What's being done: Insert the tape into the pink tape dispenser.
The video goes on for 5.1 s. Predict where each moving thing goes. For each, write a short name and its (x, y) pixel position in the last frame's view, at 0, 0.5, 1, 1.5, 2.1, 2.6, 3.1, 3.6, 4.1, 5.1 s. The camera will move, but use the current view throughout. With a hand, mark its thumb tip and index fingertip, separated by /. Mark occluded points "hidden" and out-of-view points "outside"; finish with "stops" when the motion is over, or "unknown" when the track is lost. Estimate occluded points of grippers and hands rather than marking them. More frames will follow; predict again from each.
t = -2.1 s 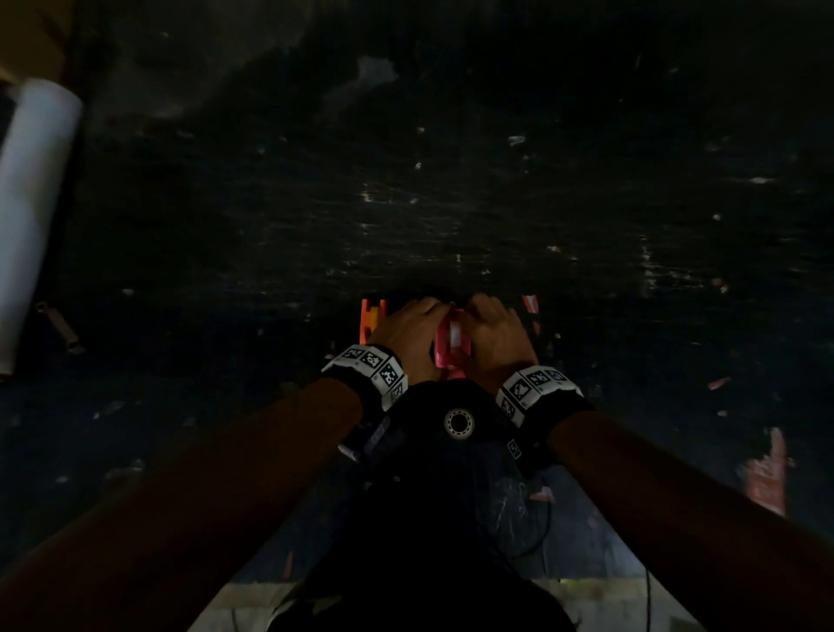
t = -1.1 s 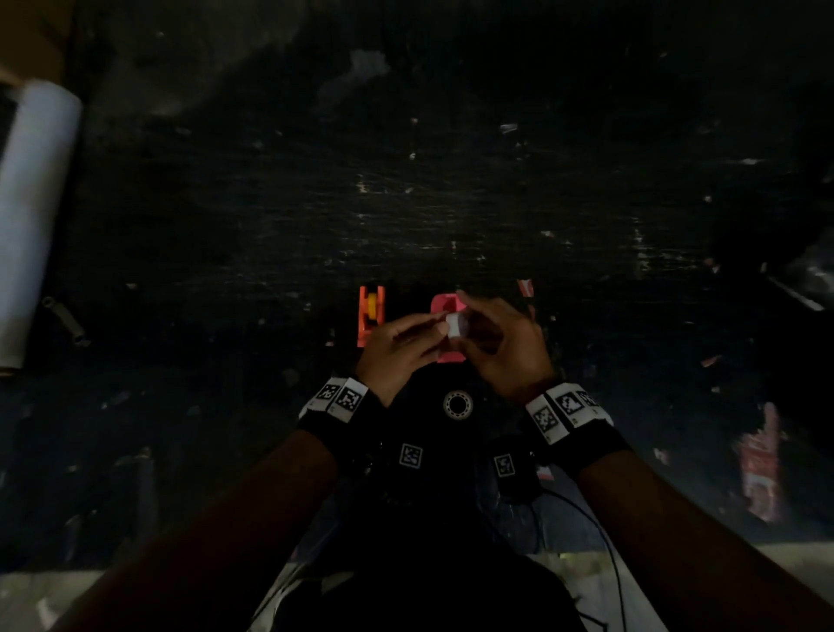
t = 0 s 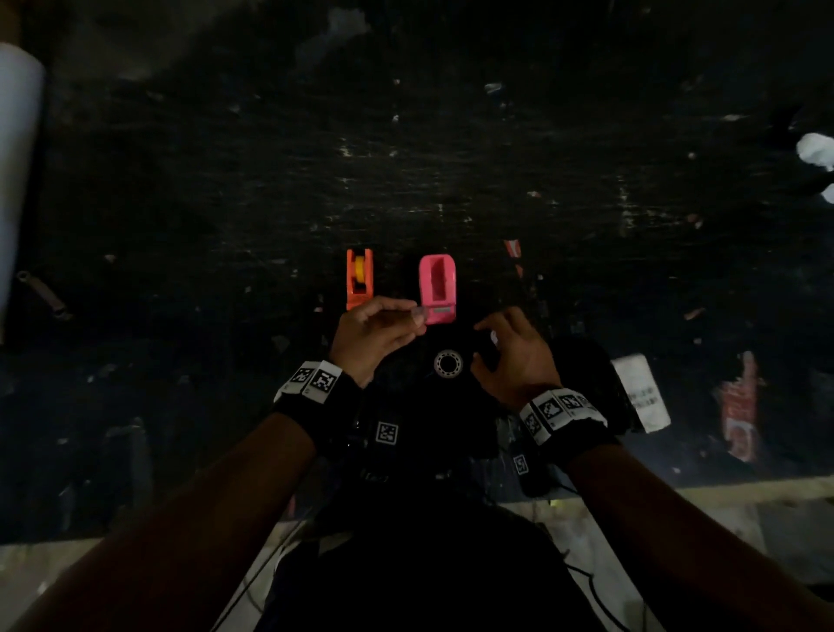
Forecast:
white tape roll: (447, 364) (444, 344) (427, 342) (427, 325) (439, 270) (438, 277) stops
small tape spindle: (420, 314) (409, 342) (410, 345) hidden hidden hidden hidden hidden hidden hidden
left hand: (417, 317)/(417, 306) (401, 344)/(405, 335) (406, 352)/(410, 334) (419, 321)/(421, 313) (440, 269)/(432, 264) (434, 281)/(431, 273) (432, 278)/(429, 267) (443, 322)/(441, 258) (438, 319)/(443, 265) (434, 327)/(445, 258)
right hand: (474, 363)/(478, 332) (449, 366)/(450, 337) (433, 371)/(429, 329) (431, 343)/(433, 304) (448, 279)/(447, 270) (446, 275)/(447, 274) (439, 286)/(441, 281) (443, 291)/(442, 289) (447, 313)/(447, 315) (447, 309)/(448, 291)

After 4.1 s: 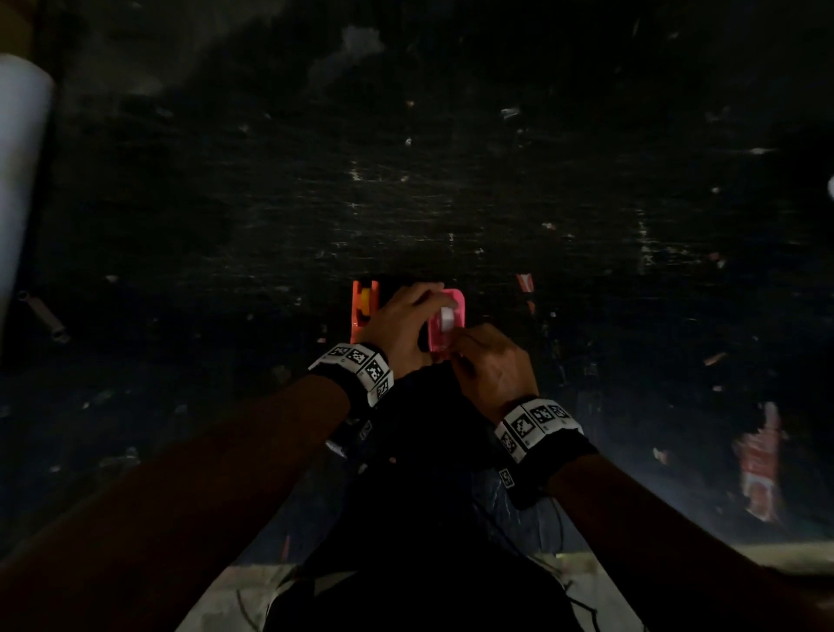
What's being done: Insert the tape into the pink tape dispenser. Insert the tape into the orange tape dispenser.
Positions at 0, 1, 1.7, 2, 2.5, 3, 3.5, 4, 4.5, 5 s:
pink tape dispenser: (446, 324) (447, 326) (435, 328) (415, 338) stops
orange tape dispenser body: (365, 310) (365, 310) (372, 317) (386, 309) (397, 323) (420, 314) (411, 319) (410, 322) (397, 359) (409, 360)
orange dispenser side plate: (356, 310) (356, 310) (359, 317) (366, 310) (368, 331) (313, 329) (276, 341) stops
yellow tape roll: (365, 301) (365, 301) (370, 305) (377, 293) (389, 308) (411, 299) (400, 304) (349, 299) (317, 370) (312, 392)
left hand: (446, 358)/(453, 301) (441, 366)/(455, 294) (368, 354)/(364, 283) (385, 351)/(368, 271) (386, 381)/(377, 273) (341, 371)/(325, 283) (357, 331)/(350, 269) (364, 317)/(355, 283) (335, 380)/(332, 347) (360, 445)/(357, 393)
right hand: (455, 354)/(455, 355) (455, 350)/(457, 330) (455, 354)/(459, 338) (427, 327)/(442, 302) (395, 349)/(394, 284) (411, 338)/(416, 276) (402, 340)/(411, 279) (396, 347)/(409, 284) (391, 374)/(391, 318) (398, 377)/(405, 318)

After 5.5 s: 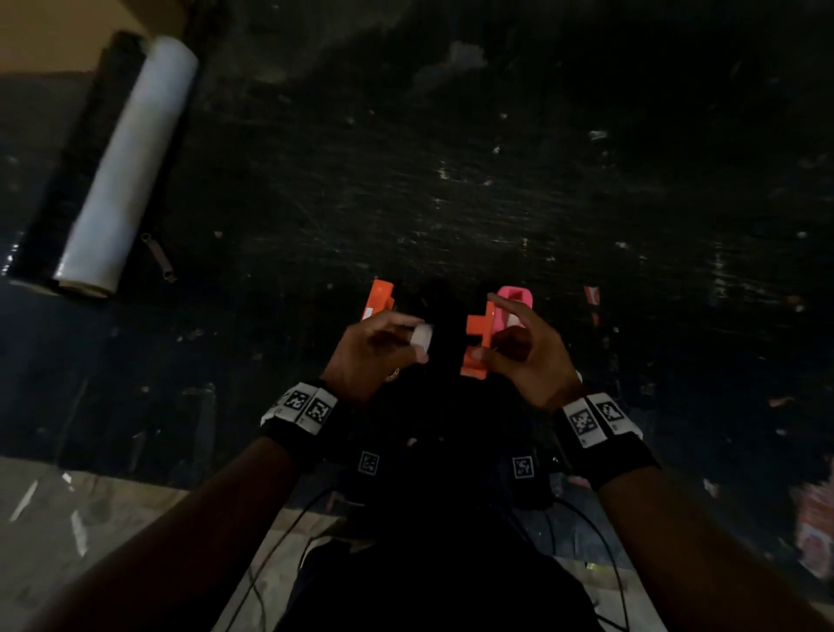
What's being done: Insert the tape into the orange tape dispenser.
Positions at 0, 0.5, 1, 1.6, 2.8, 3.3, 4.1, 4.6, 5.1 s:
orange tape dispenser body: (482, 339) (471, 325) (459, 325) (459, 328) (475, 317) (476, 317) (468, 311) (452, 317) (456, 317)
orange dispenser side plate: (378, 301) (378, 301) (378, 301) (378, 301) (443, 312) (448, 310) (456, 307) (441, 311) (445, 311)
white tape roll: (421, 339) (426, 315) (438, 311) (449, 315) (469, 298) (472, 298) (470, 297) (453, 305) (456, 305)
left hand: (423, 353)/(422, 325) (409, 304)/(433, 293) (427, 301)/(448, 284) (438, 304)/(450, 293) (441, 315)/(442, 282) (448, 309)/(449, 280) (461, 321)/(452, 266) (446, 356)/(446, 283) (448, 355)/(462, 291)
right hand: (472, 355)/(490, 295) (465, 343)/(479, 280) (450, 342)/(462, 277) (450, 345)/(461, 280) (469, 336)/(483, 270) (469, 336)/(483, 269) (463, 325)/(485, 267) (462, 319)/(463, 287) (466, 323)/(473, 302)

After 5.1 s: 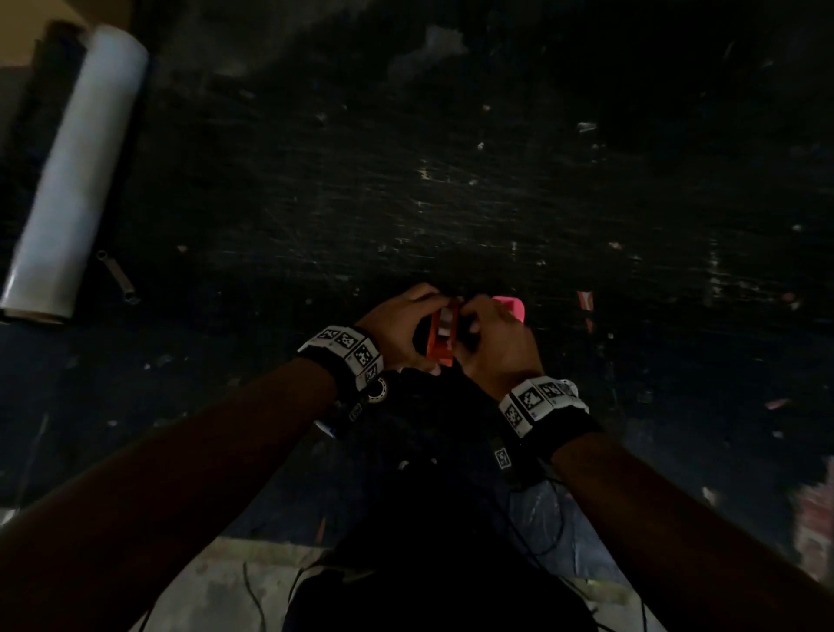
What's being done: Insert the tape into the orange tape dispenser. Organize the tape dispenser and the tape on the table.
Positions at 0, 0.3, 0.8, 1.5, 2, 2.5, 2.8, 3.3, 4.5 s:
thin white tape roll: hidden hidden (563, 393) (563, 393) (563, 393) (563, 393) (563, 393) (550, 394) (347, 382)
yellow tape roll: (377, 390) (377, 390) (377, 390) (377, 390) (377, 390) (377, 390) (377, 390) (377, 390) (299, 373)
left hand: (438, 374)/(450, 303) (431, 376)/(444, 316) (430, 374)/(455, 300) (429, 376)/(444, 317) (428, 372)/(460, 305) (428, 373)/(459, 306) (430, 373)/(457, 305) (433, 375)/(462, 299) (308, 387)/(308, 368)
right hand: (456, 340)/(462, 318) (451, 337)/(447, 319) (452, 365)/(454, 346) (449, 328)/(444, 317) (440, 363)/(443, 358) (440, 381)/(441, 381) (439, 392)/(433, 371) (532, 402)/(542, 383) (353, 392)/(354, 367)

